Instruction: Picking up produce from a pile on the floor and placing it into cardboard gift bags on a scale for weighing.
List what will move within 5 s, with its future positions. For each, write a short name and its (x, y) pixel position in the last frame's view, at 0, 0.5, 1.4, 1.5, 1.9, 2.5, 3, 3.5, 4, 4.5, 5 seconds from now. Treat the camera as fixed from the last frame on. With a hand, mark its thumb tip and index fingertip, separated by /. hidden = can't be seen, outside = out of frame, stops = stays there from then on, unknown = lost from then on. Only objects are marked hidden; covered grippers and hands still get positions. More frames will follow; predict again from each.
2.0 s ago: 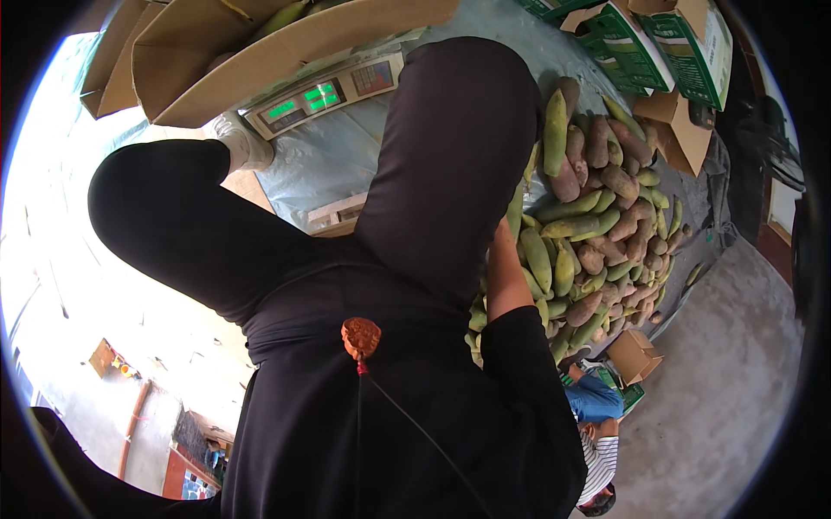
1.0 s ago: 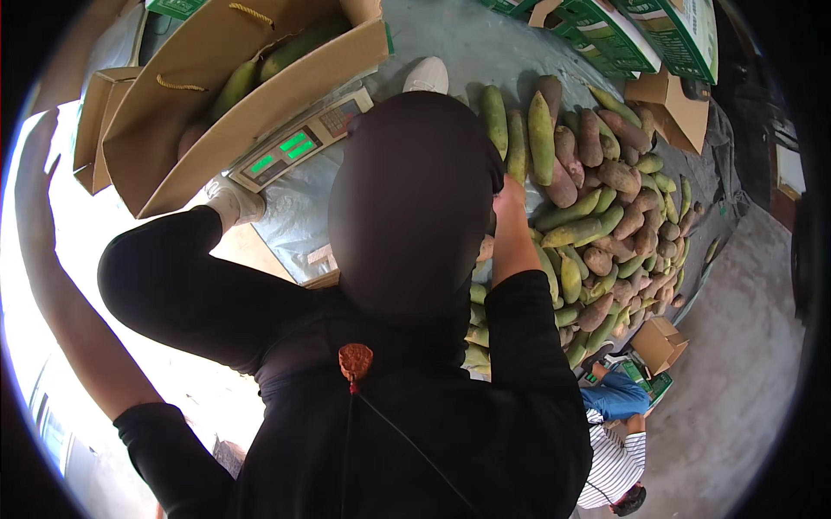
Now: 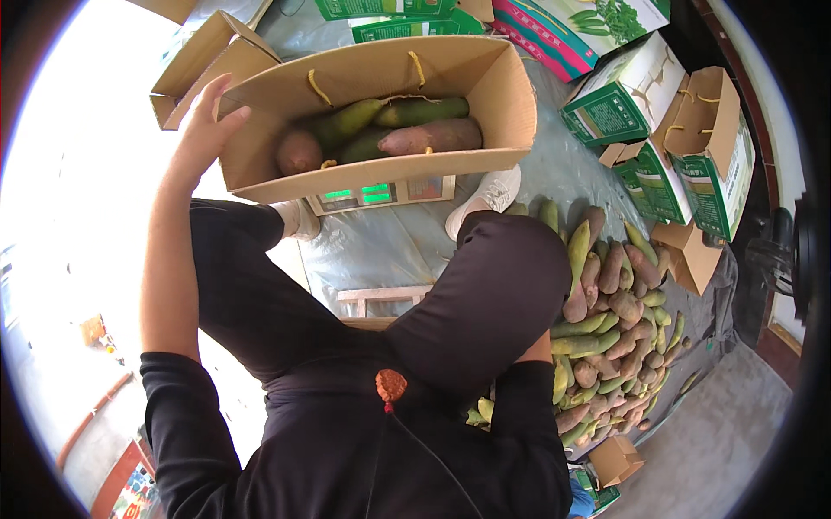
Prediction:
cardboard gift box with yellow rope handles: (379, 117) (379, 117) (379, 117) (379, 117) (379, 117) (375, 115) (366, 99) (197, 117) (194, 288) (234, 314) (226, 307)
green radish: hidden (594, 231) (405, 106) (405, 106) (405, 106) (405, 106) (407, 101) (248, 84) (215, 253) (233, 296) hidden
left hand: (244, 107)/(231, 75) (257, 111)/(244, 76) (255, 114)/(240, 77) (257, 112)/(241, 75) (249, 103)/(223, 74) (258, 138)/(241, 149) (232, 117)/(228, 123) (123, 187)/(130, 193) (172, 345)/(175, 350) (177, 333)/(164, 330) (265, 249)/(254, 232)
right hand: (549, 270)/(551, 271) (622, 240)/(630, 233) (544, 91)/(547, 75) (556, 103)/(559, 88) (564, 103)/(568, 92) (518, 99)/(535, 109) (523, 87)/(534, 95) (323, 20)/(357, 23) (215, 235)/(217, 224) (192, 165)/(205, 156) (437, 144)/(443, 141)

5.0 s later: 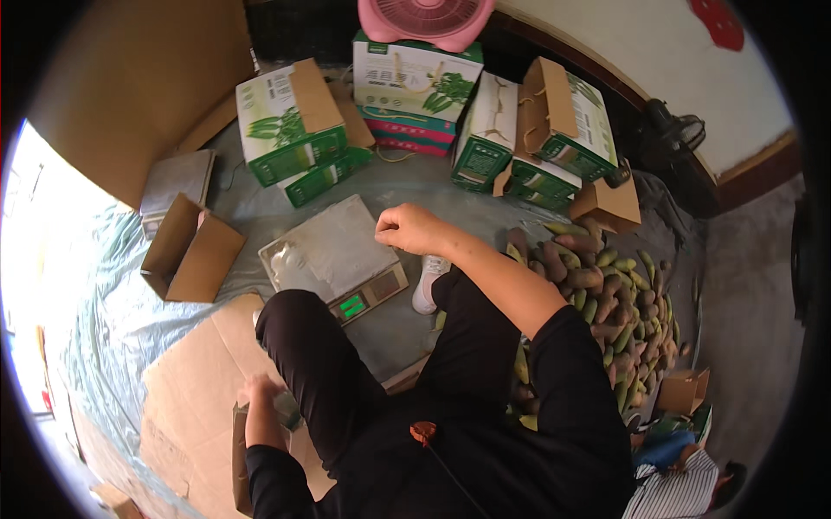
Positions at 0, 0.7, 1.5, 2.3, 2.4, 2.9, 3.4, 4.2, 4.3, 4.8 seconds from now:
cardboard gift box with yellow rope handles: (566, 119) (566, 119) (567, 118) (565, 125) (567, 127) (591, 153) (469, 155) (313, 242) stops
left hand: (282, 386)/(265, 377) (304, 458)/(292, 453) (242, 283)/(243, 273) (284, 278)/(280, 267) (282, 281)/(278, 270) (280, 280)/(275, 267) (270, 282)/(258, 244) (292, 316)/(301, 299) (295, 305)/(301, 290) (302, 297)/(303, 279)
right hand: (378, 240)/(381, 238) (390, 249)/(390, 243) (531, 141)/(540, 136) (562, 143)/(572, 136) (578, 145)/(584, 139) (673, 178)/(672, 169) (623, 131)/(615, 115) (493, 175)/(485, 165) (515, 207)/(510, 197) (473, 348)/(472, 345)

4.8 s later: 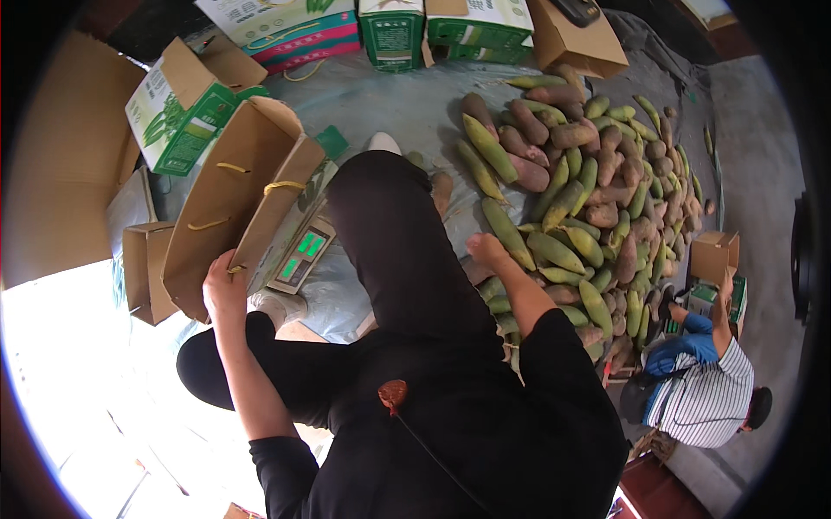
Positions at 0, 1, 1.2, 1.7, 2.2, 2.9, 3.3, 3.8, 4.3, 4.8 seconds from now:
pale green radish: (488, 148) (488, 148) (492, 143) (491, 137) (479, 141) (251, 103) (249, 213) hidden hidden hidden
left hand: (237, 270)/(233, 251) (220, 225)/(204, 212) (255, 268)/(231, 243) (251, 270)/(243, 264) (253, 270)/(245, 264) (245, 273)/(246, 267) (248, 266)/(246, 262) (246, 268)/(240, 259) stops
right hand: (468, 244)/(467, 240) (492, 185)/(494, 175) (511, 168)/(519, 149) (496, 167)/(512, 144) (486, 170)/(504, 149) (308, 102)/(274, 67) (265, 186)/(250, 178) (337, 126)/(327, 104) (499, 257)/(501, 244) (482, 271)/(469, 258)

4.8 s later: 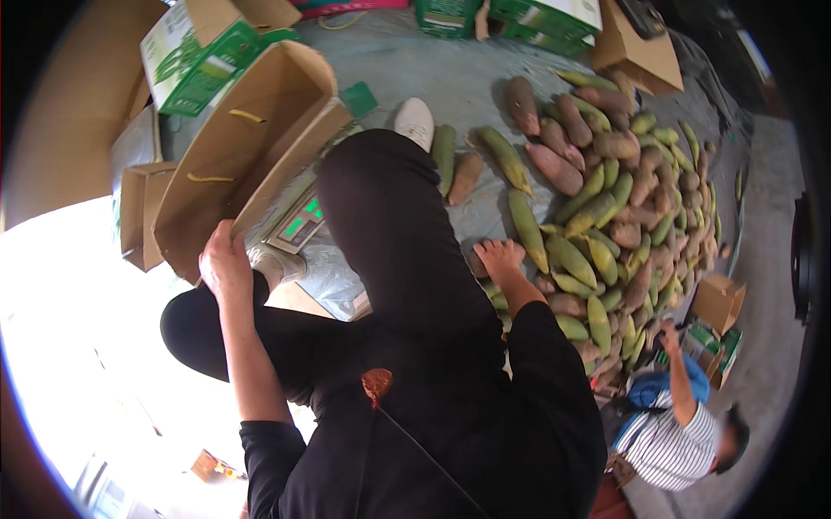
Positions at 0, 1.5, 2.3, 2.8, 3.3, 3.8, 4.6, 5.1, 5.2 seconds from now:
reddish sweet potato: (483, 261) (229, 197) (250, 177) stops
green radish: (504, 158) (504, 158) (504, 158) (501, 156) (490, 152) (476, 120) (418, 19) (197, 189) (206, 206)
left hand: (238, 237)/(233, 226) (247, 229)/(250, 228) (232, 238)/(226, 231) (234, 235)/(230, 230) (236, 237)/(234, 230) (242, 228)/(240, 225) (239, 229)/(239, 219) (244, 233)/(235, 222) (240, 232)/(232, 222)
right hand: (488, 260)/(477, 245) (237, 189)/(220, 183) (496, 115)/(502, 104) (515, 189)/(533, 172) (501, 170)/(515, 149) (507, 173)/(519, 156) (422, 51)/(427, 8) (224, 182)/(203, 159) (228, 200)/(211, 178)

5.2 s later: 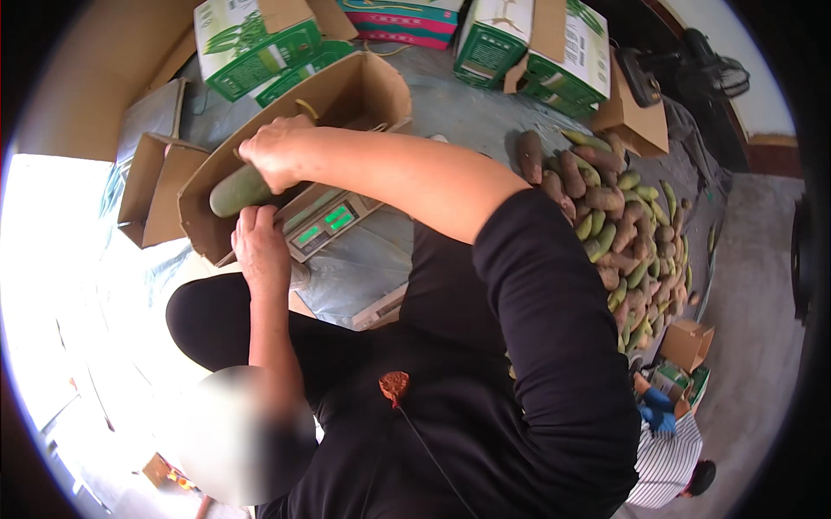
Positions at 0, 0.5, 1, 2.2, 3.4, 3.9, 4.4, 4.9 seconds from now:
cardboard gift box with yellow rope handles: (305, 136) (289, 154) (286, 157) (297, 158) (288, 154) (300, 152) stops
green radish: (241, 189) hidden hidden (303, 192) (303, 192) (303, 192) (303, 192) hidden
brown sweet potato: (475, 210) (475, 210) (475, 210) (498, 77) (343, 131) stops
green radish: (464, 178) (464, 178) (464, 178) (464, 178) (464, 178) (464, 178) (459, 119) (448, 41)
right hand: (279, 186)/(262, 162) (484, 93)/(485, 75) (477, 219)/(489, 211) (508, 82)/(545, 62) (458, 230)/(471, 226) (457, 213)/(465, 209) (489, 216)/(491, 213) (460, 94)/(464, 47)

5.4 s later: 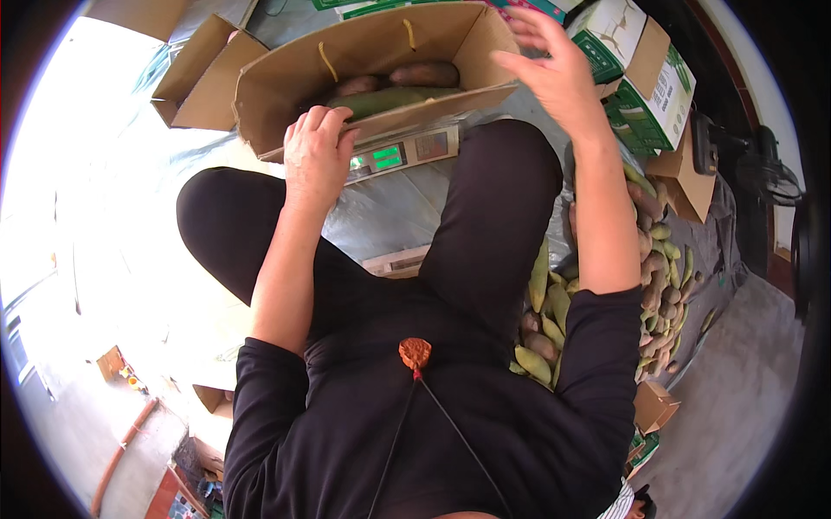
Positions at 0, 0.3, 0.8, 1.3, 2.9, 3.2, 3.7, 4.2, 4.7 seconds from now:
long green radish: (539, 272) (539, 272) (539, 272) (543, 260) (353, 40) (385, 74) stops
small green radish: hidden hidden (520, 297) (520, 297) (520, 297) (520, 297) (520, 297) (499, 297) (515, 269)
left hand: (354, 134)/(348, 114) (355, 125)/(344, 110) (334, 121)/(325, 111) (343, 119)/(334, 110) (352, 124)/(345, 119) (348, 124)/(339, 122) (323, 113)/(323, 107) (312, 115)/(313, 109) (329, 120)/(327, 117)
right hand: (503, 52)/(511, 13) (577, 197)/(585, 185) (535, 292)/(537, 293) (531, 277)/(553, 265) (402, 53)/outside (432, 50)/(427, 7) (556, 229)/(564, 218) (490, 292)/(496, 301) (501, 277)/(519, 271)

